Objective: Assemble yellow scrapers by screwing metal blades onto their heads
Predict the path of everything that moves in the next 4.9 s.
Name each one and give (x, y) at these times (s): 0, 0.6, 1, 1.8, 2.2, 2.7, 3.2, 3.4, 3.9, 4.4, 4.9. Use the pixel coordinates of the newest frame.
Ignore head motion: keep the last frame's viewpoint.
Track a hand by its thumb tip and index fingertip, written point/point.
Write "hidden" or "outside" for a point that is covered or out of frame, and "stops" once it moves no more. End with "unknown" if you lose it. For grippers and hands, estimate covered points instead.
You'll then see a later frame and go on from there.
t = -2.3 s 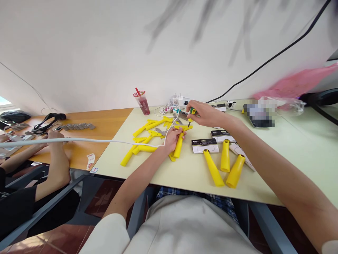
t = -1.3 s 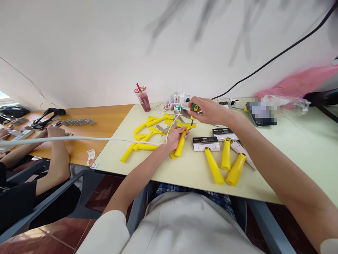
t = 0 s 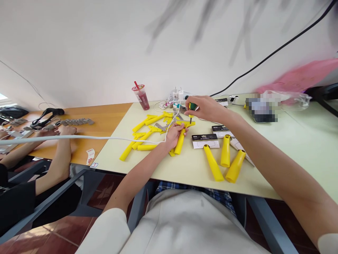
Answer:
green and yellow screwdriver: (192, 109) (193, 108) (193, 109) (193, 109) (194, 108) (194, 109) (197, 109) (199, 110) (199, 110) (200, 107) (203, 101)
right hand: (185, 113)/(187, 109) (187, 112)/(190, 110) (187, 112)/(188, 110) (191, 116)/(189, 109) (190, 114)/(193, 107) (189, 115)/(192, 109) (189, 115)/(196, 109) (189, 115)/(197, 109) (188, 111)/(199, 109) (190, 104)/(203, 102) (191, 102)/(207, 103)

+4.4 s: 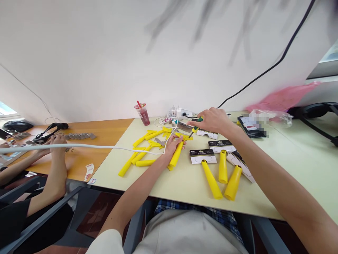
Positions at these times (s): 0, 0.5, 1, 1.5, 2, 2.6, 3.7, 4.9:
green and yellow screwdriver: (196, 124) (198, 120) (193, 121) (192, 118) (214, 118) (210, 126) (212, 114) (209, 113)
yellow scraper with blade: (177, 154) (181, 153) (181, 154) (181, 155) (176, 147) (175, 143) (189, 101) (178, 106)
black and white packaging card: hidden hidden hidden hidden (207, 133) (203, 133) (195, 124) (190, 116)
left hand: (186, 135)/(177, 138) (186, 134)/(180, 137) (185, 134)/(179, 136) (186, 136)/(178, 138) (178, 131)/(176, 131) (175, 128)/(176, 129) (180, 85)/(180, 91) (170, 95)/(167, 98)
right hand: (187, 122)/(199, 120) (187, 121)/(201, 121) (182, 122)/(195, 122) (181, 121)/(192, 120) (210, 122)/(216, 121) (208, 135)/(214, 130) (206, 122)/(214, 120) (199, 119)/(204, 120)

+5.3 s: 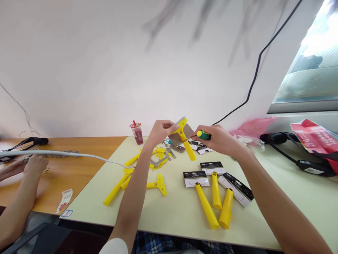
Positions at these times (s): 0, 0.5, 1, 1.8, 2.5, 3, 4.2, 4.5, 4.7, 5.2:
green and yellow screwdriver: (202, 135) (202, 136) (203, 134) (194, 141) (191, 175) (213, 167) (214, 155) (207, 160) stops
yellow scraper with blade: (185, 140) (188, 157) (192, 156) (178, 166) (181, 181) (206, 188) (207, 192) stops
yellow scraper body: (151, 186) (151, 186) (151, 186) (151, 186) (151, 186) (151, 186) (192, 175) (201, 158) (204, 158) (201, 160)
black and white packaging card: (181, 137) (187, 143) (189, 141) (178, 146) (179, 163) (195, 169) stops
yellow scraper in card sleeve: (205, 202) (205, 202) (205, 202) (205, 202) (206, 204) (228, 193) (230, 198) stops
left hand: (182, 127)/(178, 129) (182, 142)/(185, 143) (189, 133)/(188, 140) (177, 148)/(180, 140) (179, 164)/(180, 161) (194, 169)/(194, 165) (192, 165)/(189, 158) (198, 151)/(193, 144) (194, 155)/(191, 149) (153, 167)/(161, 163)
right hand: (193, 138)/(196, 140) (195, 139)/(198, 140) (195, 138)/(200, 138) (188, 148)/(189, 146) (188, 190)/(187, 173) (208, 179)/(210, 168) (204, 151)/(204, 149) (202, 157)/(198, 156) (201, 162)/(199, 157) (200, 162)/(200, 156)

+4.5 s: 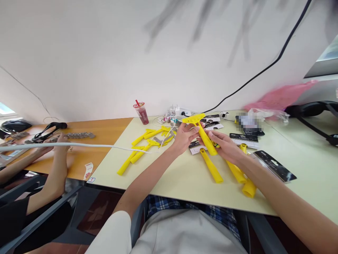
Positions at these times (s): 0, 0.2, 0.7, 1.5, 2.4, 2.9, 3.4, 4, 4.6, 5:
green and yellow screwdriver: (212, 137) (215, 138) (215, 137) (214, 139) (207, 148) (207, 151) (206, 151) (206, 150) (206, 149) (202, 149)
yellow scraper body: (203, 134) (209, 134) (204, 136) (197, 140) (193, 155) (193, 158) (193, 159) (194, 159) (194, 156) (195, 156)
metal blade: hidden hidden (169, 138) (169, 138) (176, 142) (178, 146) (178, 146) (178, 145) (174, 144) (171, 157)
left hand: (203, 128)/(199, 121) (198, 132)/(196, 126) (159, 145)/(166, 141) (161, 144)/(166, 144) (177, 137)/(176, 137) (182, 141)/(180, 140) (182, 142)/(181, 140) (181, 142)/(181, 139) (177, 136)/(178, 139) (181, 140)/(181, 147)
right hand: (207, 134)/(203, 133) (205, 139)/(205, 134) (205, 139)/(206, 134) (203, 140)/(205, 135) (196, 155)/(195, 149) (196, 157)/(193, 152) (195, 156)/(194, 153) stops

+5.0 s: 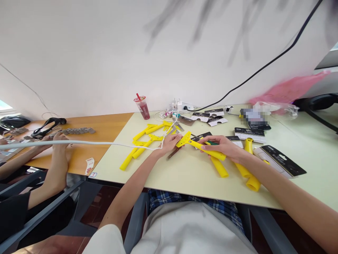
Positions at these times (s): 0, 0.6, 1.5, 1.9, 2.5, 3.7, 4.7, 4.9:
green and yellow screwdriver: (207, 143) (207, 145) (210, 148) (213, 144) (213, 153) (216, 145) (219, 142) (219, 141)
yellow scraper body: (204, 148) (204, 150) (204, 154) (206, 152) (214, 160) (221, 157) (220, 153) (220, 153)
metal blade: (174, 152) (171, 149) (180, 151) (184, 148) (188, 152) (202, 139) (203, 135) (203, 135)
left hand: (184, 134)/(184, 141) (175, 126)/(178, 129) (186, 144)/(185, 132) (189, 140)/(185, 144) (199, 146)/(195, 147) (205, 142)/(201, 143) (172, 135)/(173, 139) (171, 134)/(173, 137)
right hand: (200, 148)/(198, 145) (199, 149)/(198, 147) (200, 155)/(196, 150) (203, 151)/(198, 147) (199, 148)/(197, 151) (203, 139)/(208, 142) (207, 133)/(212, 135) (208, 132)/(212, 135)

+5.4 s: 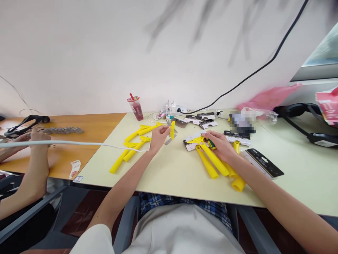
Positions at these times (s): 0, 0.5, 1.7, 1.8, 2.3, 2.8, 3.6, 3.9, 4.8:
green and yellow screwdriver: (210, 143) (209, 145) (204, 146) stops
metal blade: (194, 137) (194, 137) (190, 140) (190, 140) (189, 141) (187, 141) (189, 140) (189, 139) (192, 136)
yellow clamp plate: (173, 130) (185, 133) (193, 142) (193, 142) (192, 143) (191, 144) (192, 142) (191, 142) (194, 140)
left hand: (171, 128)/(171, 129) (184, 136)/(183, 131) (193, 142)/(185, 144) (193, 142)/(184, 144) (194, 144)/(191, 140) (192, 141)/(192, 138) (191, 142)/(192, 138) stops
right hand: (199, 134)/(204, 137) (199, 136)/(202, 138) (198, 138)/(197, 141) (198, 136)/(196, 141) (197, 139)/(194, 142) (198, 138)/(197, 141) (197, 136)/(194, 141) (195, 137)/(193, 144) (194, 143)/(195, 145)

